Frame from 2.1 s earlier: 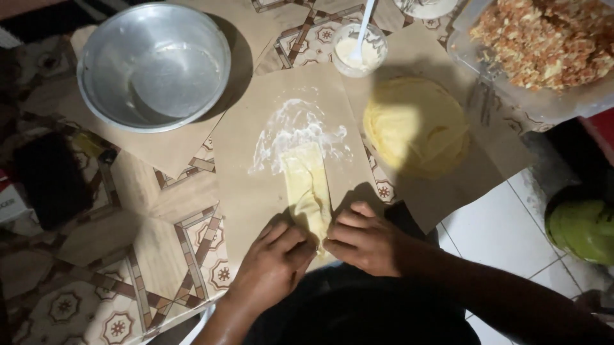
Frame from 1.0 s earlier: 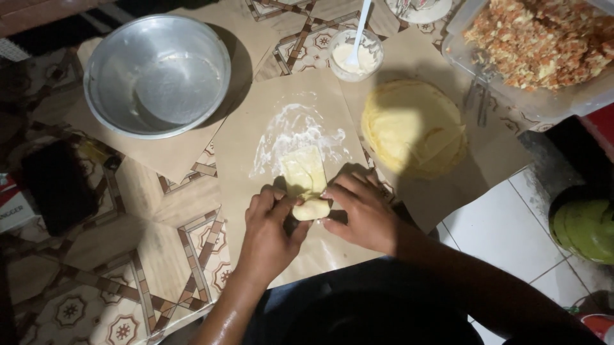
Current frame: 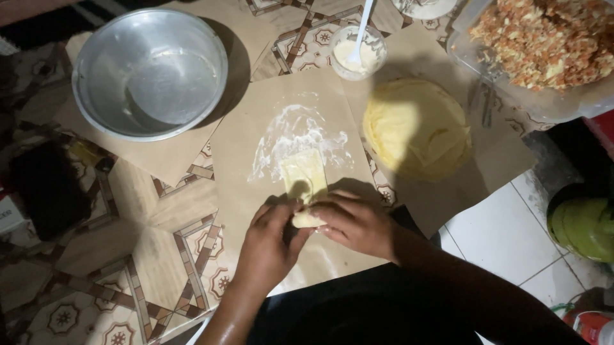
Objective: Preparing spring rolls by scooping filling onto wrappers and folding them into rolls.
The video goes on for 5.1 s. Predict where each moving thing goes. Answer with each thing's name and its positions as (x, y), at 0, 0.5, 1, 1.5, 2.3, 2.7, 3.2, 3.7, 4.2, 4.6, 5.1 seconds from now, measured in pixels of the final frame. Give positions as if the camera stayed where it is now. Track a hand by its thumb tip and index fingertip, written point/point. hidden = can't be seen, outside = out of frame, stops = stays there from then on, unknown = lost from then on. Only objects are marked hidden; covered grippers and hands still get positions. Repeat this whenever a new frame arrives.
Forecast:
filled spring roll: (307, 203) (305, 193) (305, 191) (307, 193) (306, 188) (301, 182) (305, 182) (303, 168) (290, 162) (290, 156) (274, 132)
left hand: (313, 226)/(301, 206) (311, 219)/(303, 198) (312, 216)/(308, 197) (308, 213)/(311, 190) (304, 198)/(303, 177) (303, 196)/(296, 166) (300, 194)/(293, 171) (297, 181)/(293, 162) (296, 174)/(292, 147) (240, 150)/(235, 124) (242, 148)/(215, 110)
right hand: (320, 220)/(310, 210) (321, 215)/(302, 206) (314, 207)/(307, 194) (313, 210)/(312, 195) (311, 191)/(310, 176) (308, 188)/(303, 176) (308, 190)/(303, 172) (306, 178)/(299, 155) (301, 173)/(292, 162) (299, 169)/(287, 147) (273, 131)/(271, 121)

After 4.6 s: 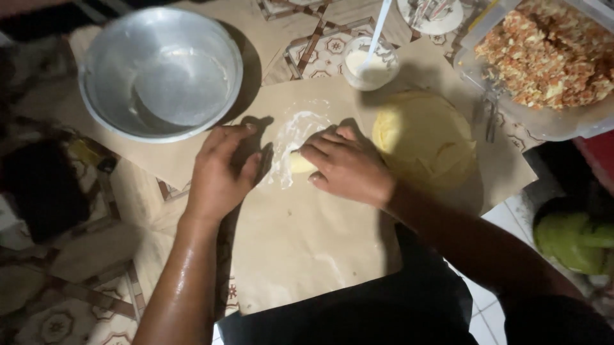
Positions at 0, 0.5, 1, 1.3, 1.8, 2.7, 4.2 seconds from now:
filled spring roll: (305, 163) (298, 138) (273, 130) outside outside outside outside
left hand: (257, 156)/(254, 129) (263, 154)/(239, 114) (273, 169)/(234, 117) (280, 175)/(272, 139) (270, 140)/(270, 129) (277, 169)/(271, 167) (466, 155)/(464, 150)
right hand: (314, 176)/(303, 154) (292, 138)/(289, 128) (294, 125)/(278, 116) outside outside (485, 78)/(483, 46) (473, 157)/(467, 143)

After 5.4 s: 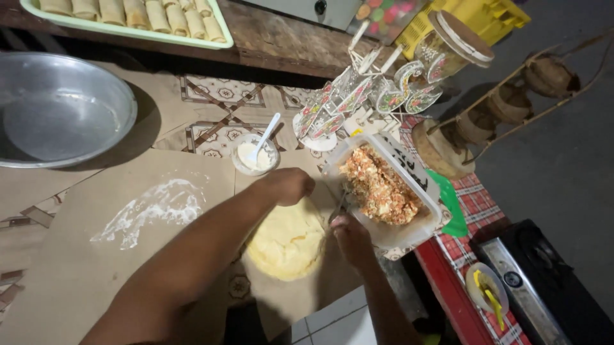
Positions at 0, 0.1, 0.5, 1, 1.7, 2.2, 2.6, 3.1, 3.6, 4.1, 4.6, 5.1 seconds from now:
thin round yellow wrapper: (286, 238) (286, 238) (283, 233) (286, 232) (286, 229) (292, 230) (305, 253) (151, 256) (91, 251) (106, 268) outside (64, 290)
left hand: (306, 194)/(308, 198) (307, 193)/(311, 195) (291, 186)/(299, 186) (302, 187)/(302, 190) (269, 194)/(274, 190) (271, 200)/(278, 197) (279, 210)/(290, 214) (88, 218)/(104, 216) outside/(36, 207) (35, 235)/(81, 218) (72, 305)/(87, 294) (76, 234)/(99, 215)
right hand: (334, 229)/(331, 225) (329, 226)/(330, 220) (305, 208)/(310, 207) (308, 198)/(314, 184) (315, 186)/(312, 186) (331, 197)/(326, 198) (351, 210)/(347, 208) (219, 210)/(213, 210) (156, 207)/(149, 209) (116, 232)/(106, 245) outside/(89, 316) (118, 265)/(113, 235)

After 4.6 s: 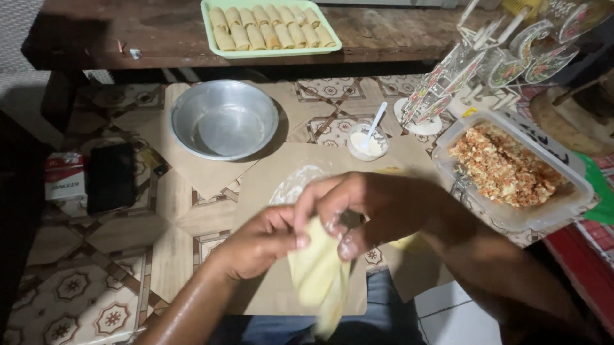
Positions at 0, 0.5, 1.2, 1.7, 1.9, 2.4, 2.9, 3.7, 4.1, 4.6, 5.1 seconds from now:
thin round yellow wrapper: (319, 270) (298, 234) (318, 239) (347, 263) (339, 266) (322, 239) (332, 254) (325, 250) (320, 234) (320, 218) (310, 242)
left hand: (308, 243)/(313, 237) (308, 196)/(314, 185) (289, 236)/(293, 208) (292, 247)/(304, 204) (293, 244)/(304, 204) (287, 240)/(297, 213) (285, 245)/(294, 232) (284, 245)/(285, 227) (283, 230)/(287, 207) (288, 223)/(297, 193) (283, 231)/(286, 206)
right hand: (342, 258)/(343, 241) (319, 222)/(310, 202) (354, 231)/(346, 210) (364, 238)/(381, 248) (361, 232)/(357, 237) (364, 228)/(354, 215) (357, 225)/(357, 229) (350, 224)/(351, 232) (343, 219)/(340, 219) (353, 207)/(346, 206) (331, 226)/(325, 210)

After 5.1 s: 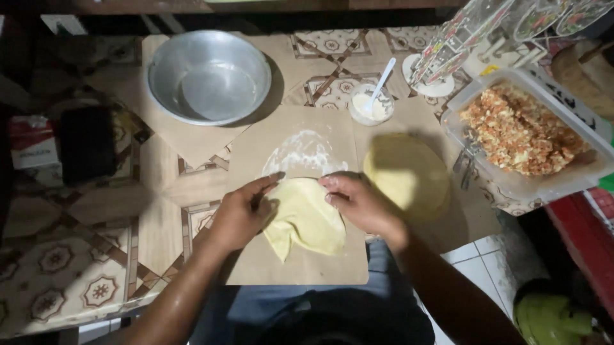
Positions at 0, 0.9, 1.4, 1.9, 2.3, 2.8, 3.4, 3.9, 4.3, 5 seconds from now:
thin round yellow wrapper: (304, 217) (299, 213) (305, 203) (301, 198) (302, 195) (296, 196) (301, 195) stops
left hand: (274, 206)/(278, 179) (283, 258)/(286, 251) (271, 200)/(272, 190) (292, 212)/(293, 207) (292, 200)/(292, 193) (288, 199)/(290, 195) stops
right hand: (326, 201)/(321, 183) (328, 242)/(328, 242) (335, 197)/(328, 191) (314, 209)/(314, 212) (316, 191)/(311, 189) (305, 196)/(305, 195) (313, 191)/(310, 184) (319, 190)/(312, 198) (327, 194)/(308, 193) (331, 207)/(305, 206)

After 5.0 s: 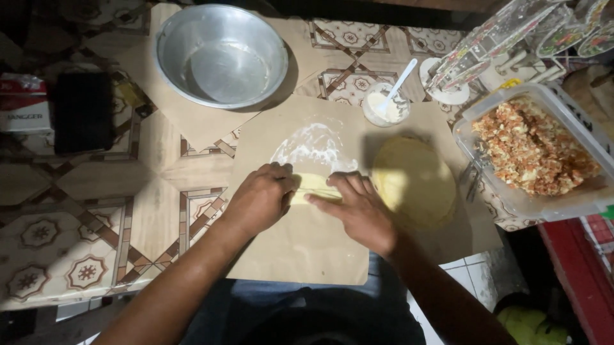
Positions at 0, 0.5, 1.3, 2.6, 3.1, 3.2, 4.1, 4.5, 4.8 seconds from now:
thin round yellow wrapper: (310, 190) (311, 190) (306, 192) (312, 198) (310, 197) (310, 197) (318, 199) stops
left hand: (293, 193)/(296, 188) (300, 195)/(300, 189) (307, 220)/(305, 217) (299, 187)/(302, 178) (296, 172)/(309, 165) (295, 169)/(310, 160) (295, 197)/(298, 181) (293, 206)/(286, 194) (291, 211)/(288, 191)
right hand: (338, 205)/(312, 201) (340, 197)/(322, 194) (319, 193)/(321, 191) (328, 190)/(327, 183) (328, 185)/(322, 179) (326, 186)/(320, 178) (330, 190)/(322, 186) (330, 195)/(322, 189) (329, 196)/(322, 193)

